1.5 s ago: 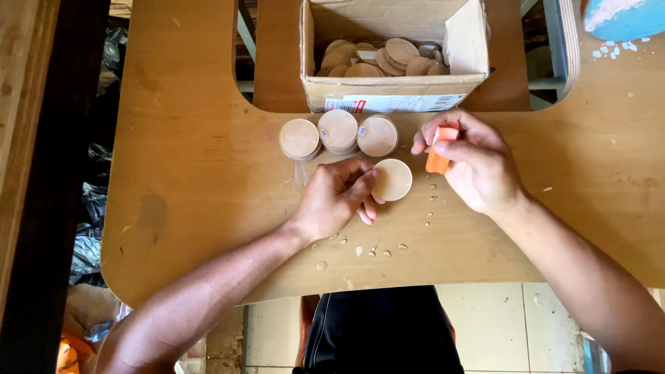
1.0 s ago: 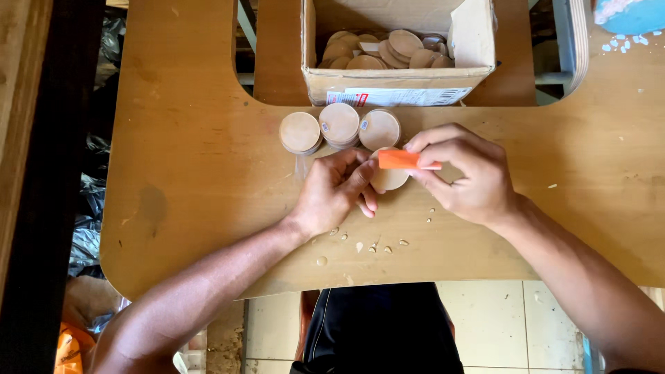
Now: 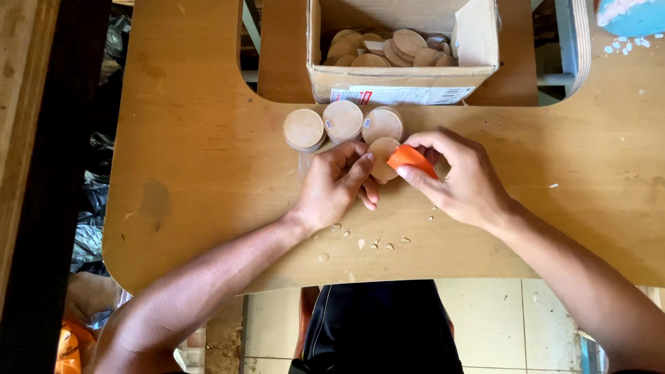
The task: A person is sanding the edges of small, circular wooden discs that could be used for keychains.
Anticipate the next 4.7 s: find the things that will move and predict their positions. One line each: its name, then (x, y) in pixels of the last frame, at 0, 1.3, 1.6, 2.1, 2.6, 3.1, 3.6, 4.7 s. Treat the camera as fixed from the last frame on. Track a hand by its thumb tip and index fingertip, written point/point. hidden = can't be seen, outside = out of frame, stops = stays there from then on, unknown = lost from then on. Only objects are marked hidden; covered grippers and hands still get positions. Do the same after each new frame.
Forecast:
round wooden disc: (384, 159) (387, 160) (388, 162) (387, 160) (385, 152) (388, 150) (378, 145) (381, 144)
folded orange sandpaper: (412, 162) (394, 173) (401, 161) (394, 178) (404, 166) (409, 168) (417, 151) (395, 161)
right hand: (402, 169)/(406, 149) (402, 168)/(390, 170) (410, 155)/(400, 155) (400, 175)/(391, 172) (402, 165)/(401, 160) (401, 162)/(398, 162) (406, 156)/(389, 147) (395, 167)/(388, 166)

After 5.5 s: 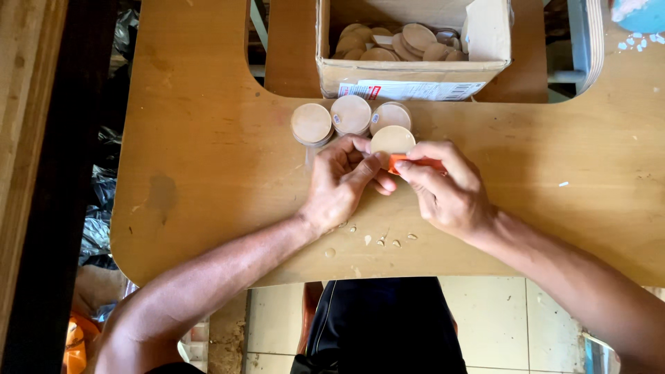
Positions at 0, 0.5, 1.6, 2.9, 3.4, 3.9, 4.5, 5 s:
folded orange sandpaper: (416, 163) (408, 150) (411, 148) (408, 144) (409, 157) (404, 149) (395, 159) (390, 163)
right hand: (405, 169)/(397, 169) (419, 155)/(412, 154) (415, 154)/(421, 145) (417, 149)/(410, 144) (405, 161)/(398, 159) (408, 160)/(401, 154) (402, 174)/(393, 161) (402, 175)/(391, 164)

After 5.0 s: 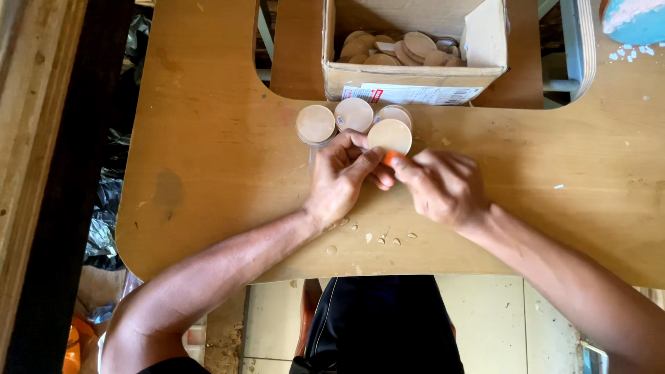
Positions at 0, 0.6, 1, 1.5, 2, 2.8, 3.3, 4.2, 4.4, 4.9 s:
round wooden disc: (390, 139) (393, 140) (387, 138) (388, 139) (392, 143) (391, 150) (390, 153) (396, 161) (393, 158) (401, 172)
folded orange sandpaper: (393, 158) (401, 149) (403, 144) (398, 154) (421, 169) (424, 157) (423, 165) (431, 155) (431, 161) (434, 163)
left hand: (379, 150)/(381, 150) (385, 151)/(388, 151) (383, 151)/(385, 152) (381, 150)/(384, 153) (380, 150)/(384, 157) (374, 149)/(384, 157) (374, 149)/(384, 159) (379, 154)/(389, 169) (376, 152)/(386, 164) (390, 158)/(396, 172)
right hand: (404, 170)/(394, 160) (409, 162)/(399, 151) (414, 159)/(400, 147) (405, 167)/(399, 157) (403, 168)/(407, 155) (412, 151)/(414, 162) (406, 157)/(412, 166) (412, 150)/(421, 144) (415, 160)/(428, 156) (419, 165)/(430, 164)

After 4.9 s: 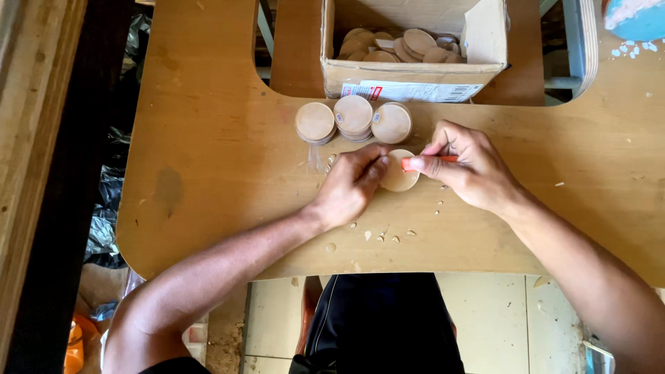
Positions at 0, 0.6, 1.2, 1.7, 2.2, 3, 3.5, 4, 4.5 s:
round wooden disc: (399, 170) (403, 201) (402, 193) (404, 203) (398, 173) (397, 155) (395, 139) (397, 142) (390, 140)
folded orange sandpaper: (432, 161) (430, 173) (436, 176) (431, 177) (433, 158) (447, 142) (447, 132) (444, 141) (403, 140)
left hand: (387, 157)/(393, 170) (398, 182)/(401, 198) (397, 176)/(405, 193) (399, 184)/(408, 200) (384, 158)/(390, 175) (381, 148)/(389, 161) (380, 139)/(389, 146) stops
right hand: (417, 163)/(428, 162) (415, 175)/(425, 171) (420, 178)/(430, 175) (415, 181)/(425, 176) (415, 158)/(426, 155) (431, 139)/(438, 125) (428, 133)/(450, 130) (437, 144)/(456, 136) (412, 151)/(406, 145)

